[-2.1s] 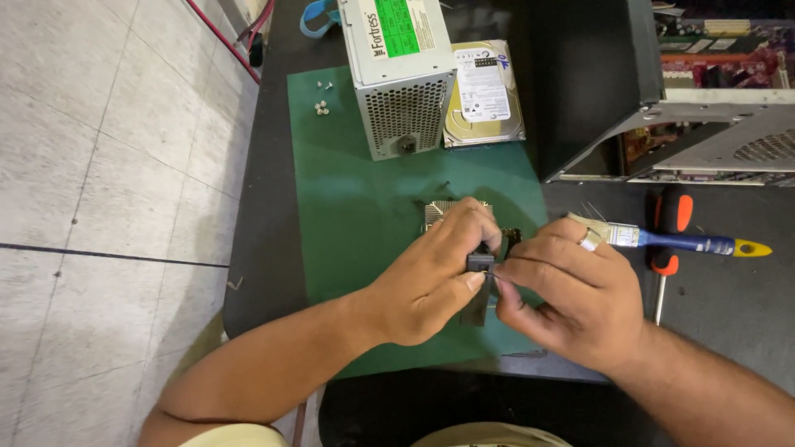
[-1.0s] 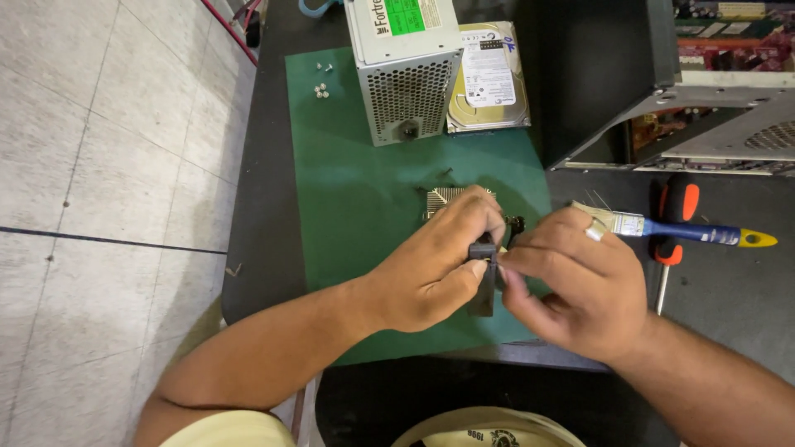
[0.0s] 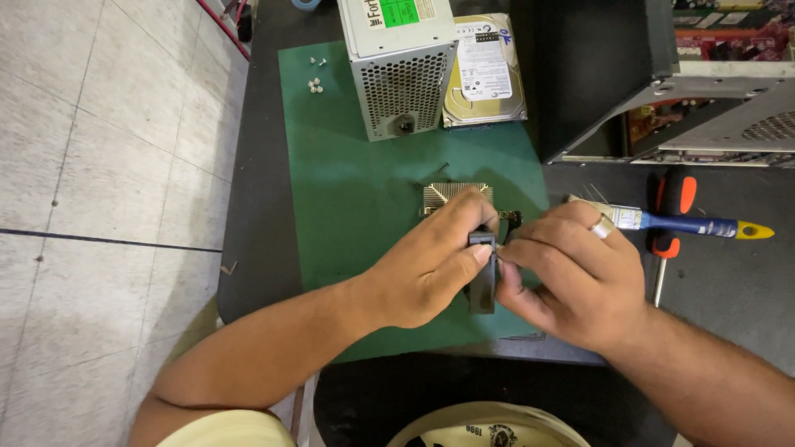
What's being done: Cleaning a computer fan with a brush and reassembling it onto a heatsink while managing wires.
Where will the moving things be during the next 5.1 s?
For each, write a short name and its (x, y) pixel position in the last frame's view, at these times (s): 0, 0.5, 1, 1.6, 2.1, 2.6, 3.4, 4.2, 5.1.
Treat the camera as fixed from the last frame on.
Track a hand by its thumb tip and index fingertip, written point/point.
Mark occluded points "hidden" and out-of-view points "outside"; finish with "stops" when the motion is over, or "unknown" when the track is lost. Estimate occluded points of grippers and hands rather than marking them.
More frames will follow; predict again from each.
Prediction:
right hand: (502, 257)/(505, 251) (503, 252)/(505, 250) (507, 255)/(507, 258) (507, 252)/(510, 260) (503, 254)/(504, 253) (502, 256)/(507, 253) (501, 264)/(502, 259) (498, 267)/(503, 268) (503, 263)/(506, 268)

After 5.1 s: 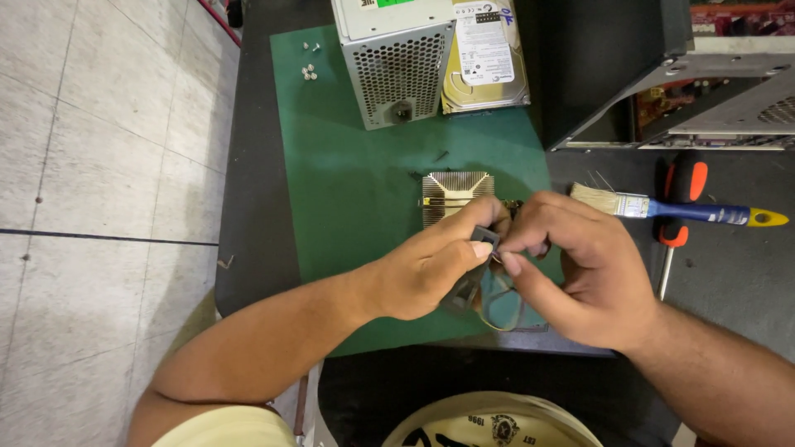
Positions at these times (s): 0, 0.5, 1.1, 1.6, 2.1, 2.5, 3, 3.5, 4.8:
black computer fan with wires: (475, 271) (477, 271) (476, 270) (476, 268) (481, 258) (483, 261) (481, 253) (480, 248) (478, 265)
left hand: (486, 244)/(497, 248) (486, 244)/(497, 242) (482, 245)/(487, 243) (477, 249)/(488, 240) (474, 258)/(482, 230) (481, 261)/(490, 237) (469, 263)/(478, 223) (468, 260)/(477, 221) (473, 269)/(486, 239)
right hand: (503, 256)/(507, 262) (503, 254)/(504, 254) (502, 260)/(513, 265) (504, 259)/(508, 260) (501, 252)/(504, 250) (501, 254)/(506, 253) (503, 274)/(508, 266) (512, 268)/(495, 262) (513, 261)/(499, 253)

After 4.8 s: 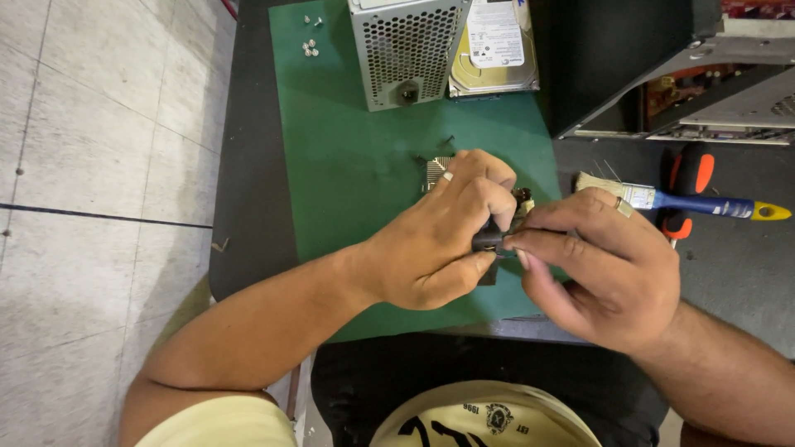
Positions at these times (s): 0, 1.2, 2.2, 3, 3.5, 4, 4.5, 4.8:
black computer fan with wires: (488, 251) (485, 264) (492, 273) (495, 276) (495, 275) (487, 278) (486, 283) (484, 284)
left hand: (483, 255)/(498, 225) (475, 253)/(500, 230) (489, 250)/(501, 239) (500, 232)/(517, 244) (497, 250)/(517, 246) (488, 246)/(507, 245) (492, 260)/(500, 249) (491, 264)/(498, 252)
right hand: (524, 248)/(510, 239) (523, 247)/(515, 240) (528, 248)/(530, 250) (522, 248)/(527, 250) (516, 251)/(528, 257) (515, 262)/(520, 264) stops

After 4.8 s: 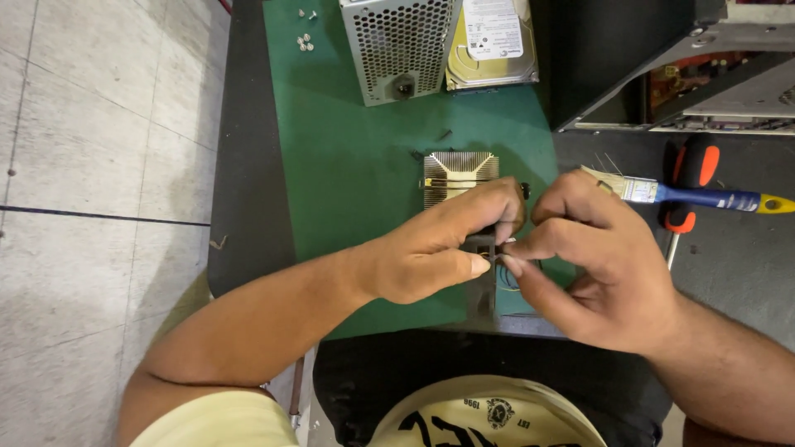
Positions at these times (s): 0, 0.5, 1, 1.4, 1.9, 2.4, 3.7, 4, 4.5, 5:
right hand: (509, 257)/(520, 262) (506, 261)/(506, 253) (504, 255)/(508, 249) (508, 255)/(511, 249) (512, 259)/(514, 251) (512, 254)/(509, 251) (516, 261)/(509, 259) stops

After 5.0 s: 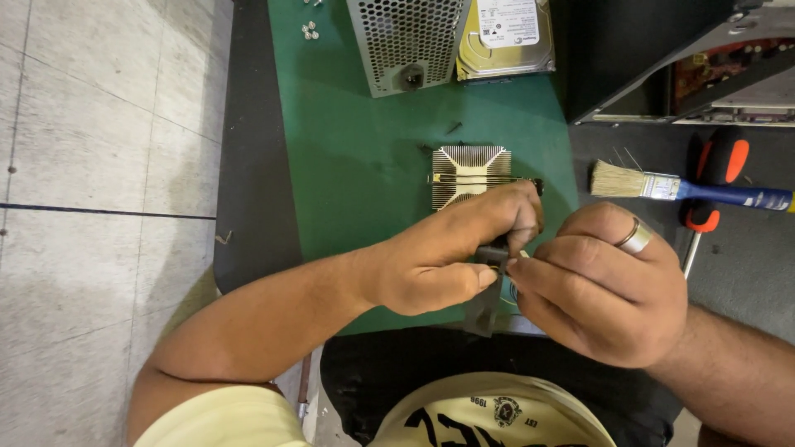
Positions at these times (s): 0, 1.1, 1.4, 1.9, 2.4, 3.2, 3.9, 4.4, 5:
black computer fan with wires: (484, 292) (477, 264) (452, 244) (467, 184) (473, 174) (474, 176) (486, 185) (460, 187) (476, 183)
left hand: (491, 272)/(509, 261) (480, 206)/(493, 225) (487, 192)/(474, 220) (479, 225)/(489, 126) (463, 215)/(518, 118) (487, 220)/(507, 115) (474, 225)/(496, 135) (461, 219)/(465, 139) (456, 239)/(452, 146)
right hand: (519, 262)/(521, 263) (542, 245)/(538, 256) (595, 226)/(586, 240) (601, 154)/(592, 163) (631, 157)/(613, 166) (605, 145)/(598, 159) (549, 154)/(518, 135) (433, 195)/(394, 147) (482, 235)/(478, 130)

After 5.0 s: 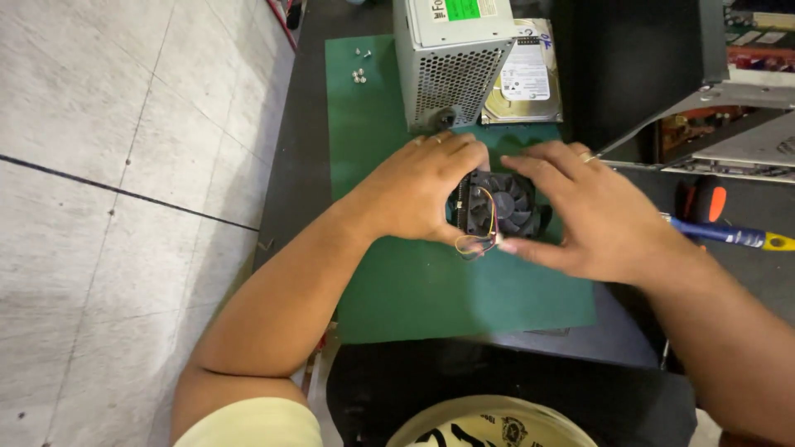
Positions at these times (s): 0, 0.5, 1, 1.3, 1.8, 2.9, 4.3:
black computer fan with wires: (499, 206) (508, 214) (517, 209) (515, 205) (514, 205) (510, 216) (533, 209)
left hand: (479, 256)/(479, 175) (526, 257)/(524, 184) (522, 217)/(511, 199) (504, 176)/(491, 195) (505, 177)/(497, 188) (518, 184)/(503, 188) (510, 197)/(508, 206)
right hand: (503, 251)/(504, 162) (501, 254)/(510, 177) (539, 209)/(528, 194) (577, 185)/(581, 194) (607, 161)/(599, 173) (533, 198)/(535, 185) outside

